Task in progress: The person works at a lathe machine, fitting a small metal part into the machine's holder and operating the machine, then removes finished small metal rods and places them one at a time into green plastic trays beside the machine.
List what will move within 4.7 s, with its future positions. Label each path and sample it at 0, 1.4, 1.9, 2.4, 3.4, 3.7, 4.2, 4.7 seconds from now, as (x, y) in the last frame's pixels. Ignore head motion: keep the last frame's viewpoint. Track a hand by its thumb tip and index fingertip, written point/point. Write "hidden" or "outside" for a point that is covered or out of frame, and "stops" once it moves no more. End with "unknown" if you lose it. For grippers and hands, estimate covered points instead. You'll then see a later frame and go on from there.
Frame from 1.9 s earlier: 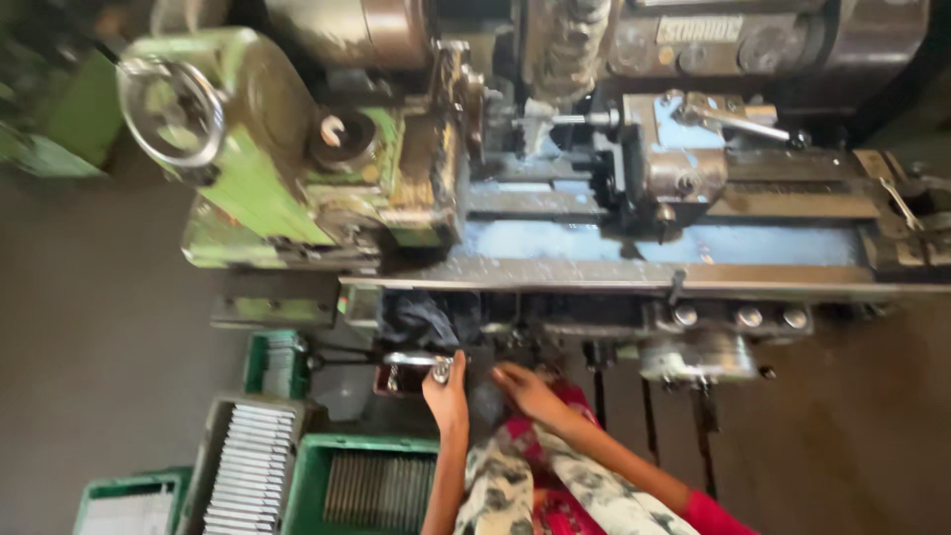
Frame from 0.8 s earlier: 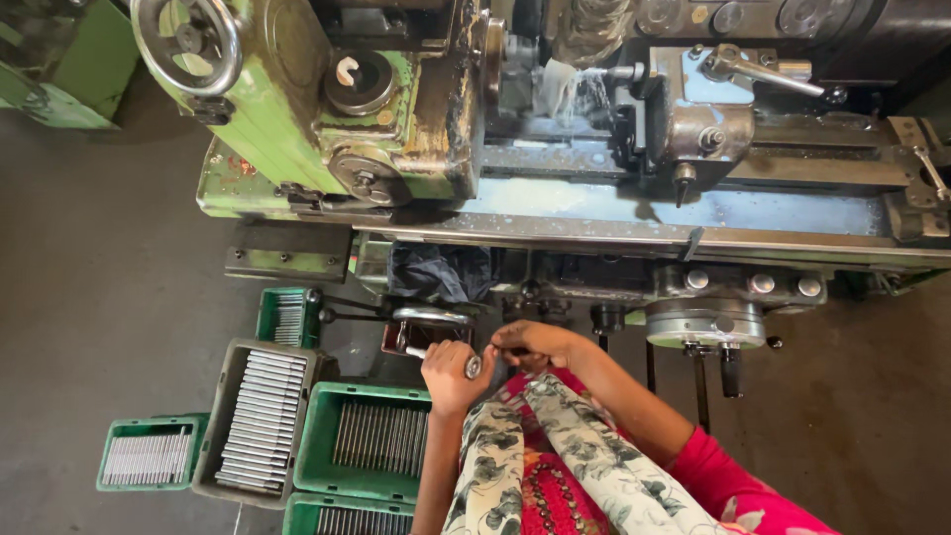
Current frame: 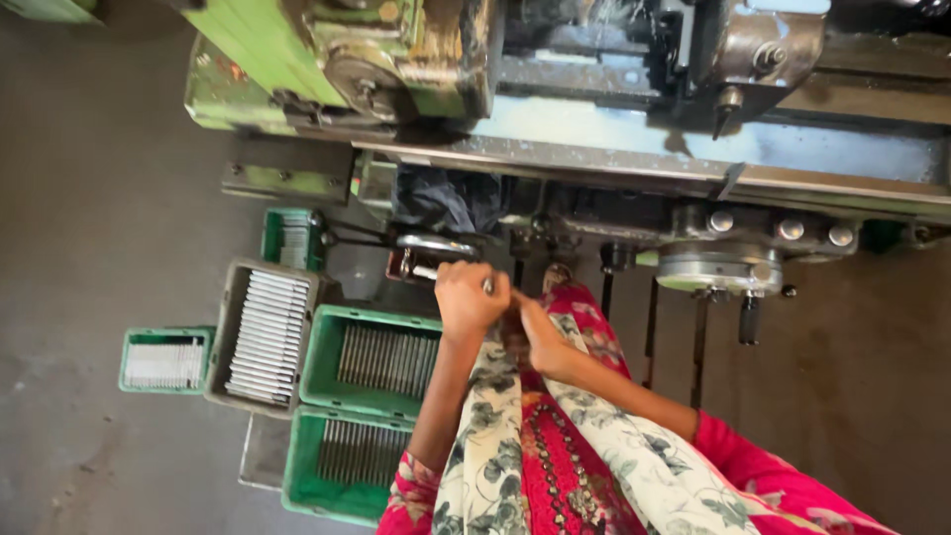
steel rod: hidden hidden hidden hidden (493, 329) (480, 316) (456, 316) (460, 319)
metal clamp collar: (489, 285) (609, 305) (627, 300) (629, 309) (495, 281) (505, 282) (506, 312) (503, 303)
black clamp key: hidden (629, 301) (648, 296) (648, 304) (506, 285) (518, 282) (534, 314) (526, 306)
right hand: (510, 288)/(502, 304) (627, 306)/(626, 300) (648, 302)/(647, 295) (647, 309)/(647, 302) (508, 288)/(507, 278) (524, 280)/(526, 296) (529, 302)/(532, 322) (528, 301)/(539, 321)

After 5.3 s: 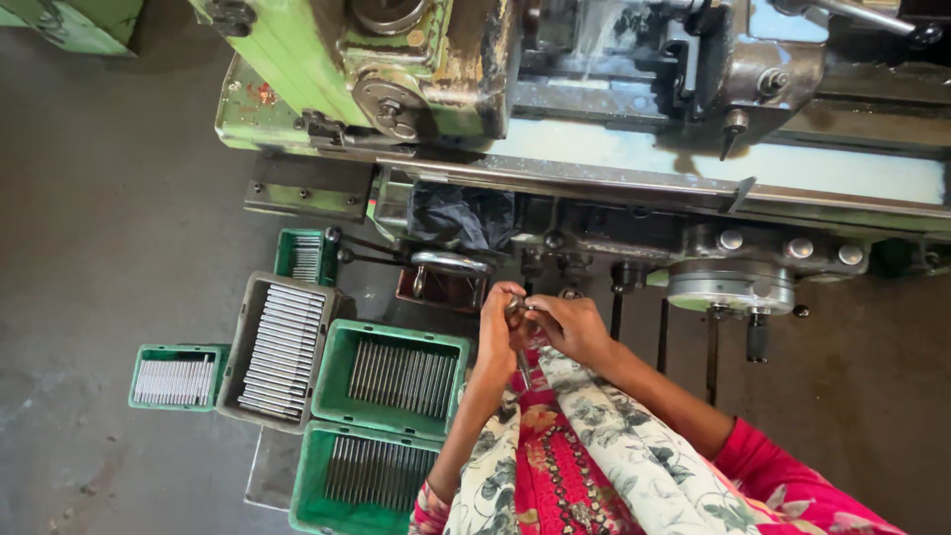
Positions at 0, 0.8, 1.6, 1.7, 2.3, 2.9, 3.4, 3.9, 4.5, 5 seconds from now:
steel rod: (520, 354) (536, 366) (509, 333) (498, 325) (522, 337) (522, 344) (533, 329) (555, 293) (573, 234) (617, 181)
metal clamp collar: (514, 306) (533, 307) (520, 297) (518, 296) (509, 289) (523, 292) (539, 279) (562, 241) (606, 188) (625, 164)
black clamp key: (530, 308) (550, 308) hidden hidden hidden (554, 293) (572, 287) (598, 248) (646, 190) (664, 149)
left hand: (507, 294)/(516, 296) (530, 294)/(535, 305) (540, 300)/(538, 305) (564, 333)/(554, 332) (529, 277)/(517, 280) (544, 288)/(537, 287) (563, 288)/(557, 276) (588, 247)/(584, 235) (635, 202)/(628, 188) (652, 166)/(653, 193)
right hand: (529, 316)/(532, 301) (551, 316)/(552, 302) (560, 303)/(561, 322) (560, 331)/(573, 346) (555, 300)/(554, 292) (571, 305)/(560, 290) (589, 304)/(579, 282) (611, 266)/(606, 243) (663, 211)/(653, 190) (677, 147)/(687, 134)

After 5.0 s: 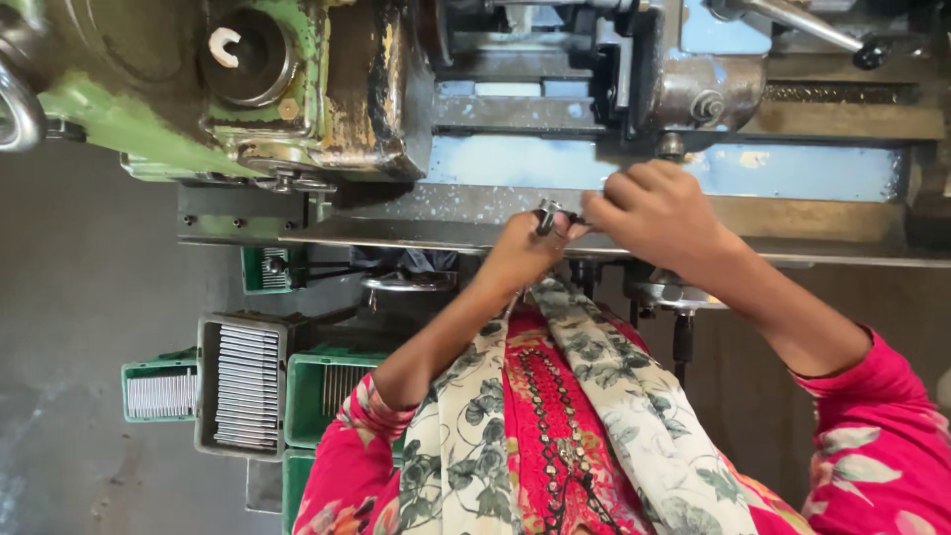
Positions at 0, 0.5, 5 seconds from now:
steel rod: (541, 232) (545, 196) (551, 3)
metal clamp collar: (548, 213) (557, 188) hidden
black clamp key: (576, 220) (605, 230) hidden
right hand: (591, 216)/(600, 204) (590, 212)/(667, 217) (917, 232)/(932, 223)

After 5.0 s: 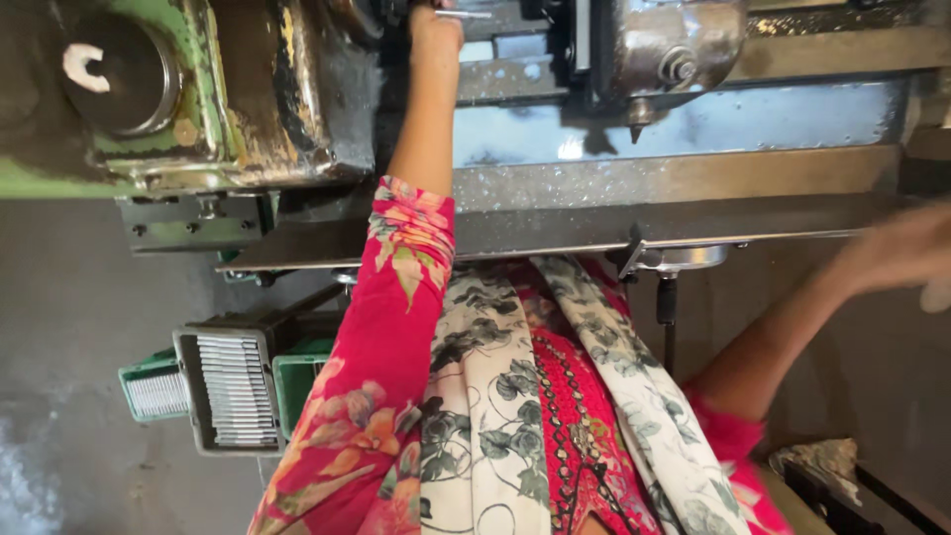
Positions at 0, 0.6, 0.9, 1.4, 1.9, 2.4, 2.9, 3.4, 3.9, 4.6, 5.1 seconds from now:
steel rod: hidden (332, 165) (271, 356) (372, 285) (377, 337) (421, 349) (365, 359) hidden hidden hidden hidden
metal clamp collar: hidden (288, 101) (267, 352) (370, 282) (415, 342) (412, 314) (501, 284) (585, 304) (560, 293) (588, 293) (536, 320)
black clamp key: hidden hidden hidden (416, 268) (452, 307) (491, 296) (527, 285) (610, 303) (585, 290) (609, 287) (553, 320)
right hand: (914, 183)/(931, 170) (632, 192)/(650, 186) (595, 212)/(599, 207) (428, 258)/(420, 272) (446, 292)/(454, 310) (418, 307)/(432, 306) (518, 286)/(527, 281) (616, 306)/(608, 302) (579, 293)/(579, 289) (598, 300)/(605, 292) (549, 322)/(551, 309)

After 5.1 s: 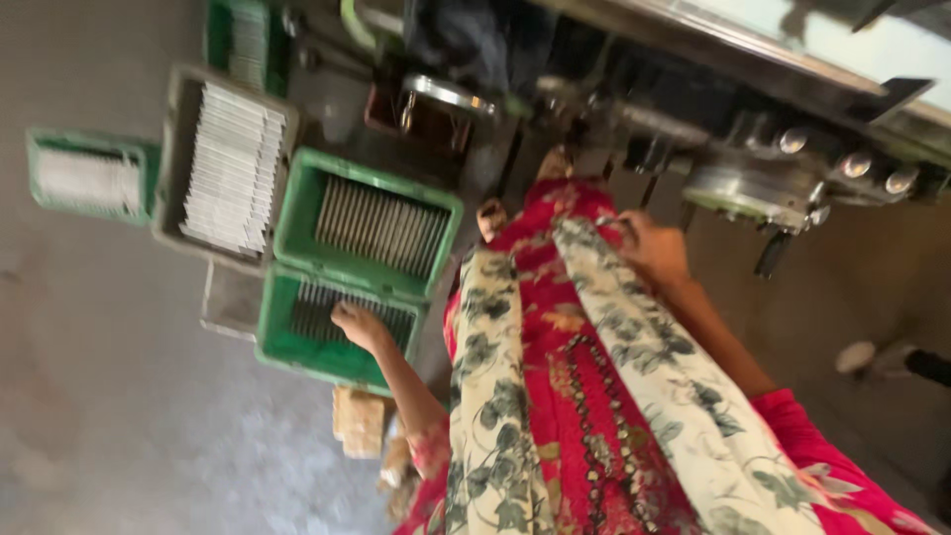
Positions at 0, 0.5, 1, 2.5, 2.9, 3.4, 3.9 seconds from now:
steel rod: hidden (493, 187) (510, 203) (490, 222) (506, 211) (595, 161) (639, 96)
metal clamp collar: (602, 221) (521, 132) (529, 155) (511, 170) (530, 153) (596, 89) outside
black clamp key: (621, 226) (552, 135) (564, 159) (550, 185) (564, 169) (684, 113) (773, 16)
left hand: (338, 290)/(337, 292) (504, 154)/(500, 129) (510, 146)/(521, 145) (530, 173)/(528, 174) (556, 157)/(543, 170) (624, 93)/(605, 118) (670, 5)/(644, 27)
right hand: (618, 226)/(622, 215) (549, 138)/(555, 133) (553, 161)/(560, 155) (561, 197)/(557, 184) (575, 179)/(572, 168) (696, 117)/(725, 106) (767, 21)/(815, 1)

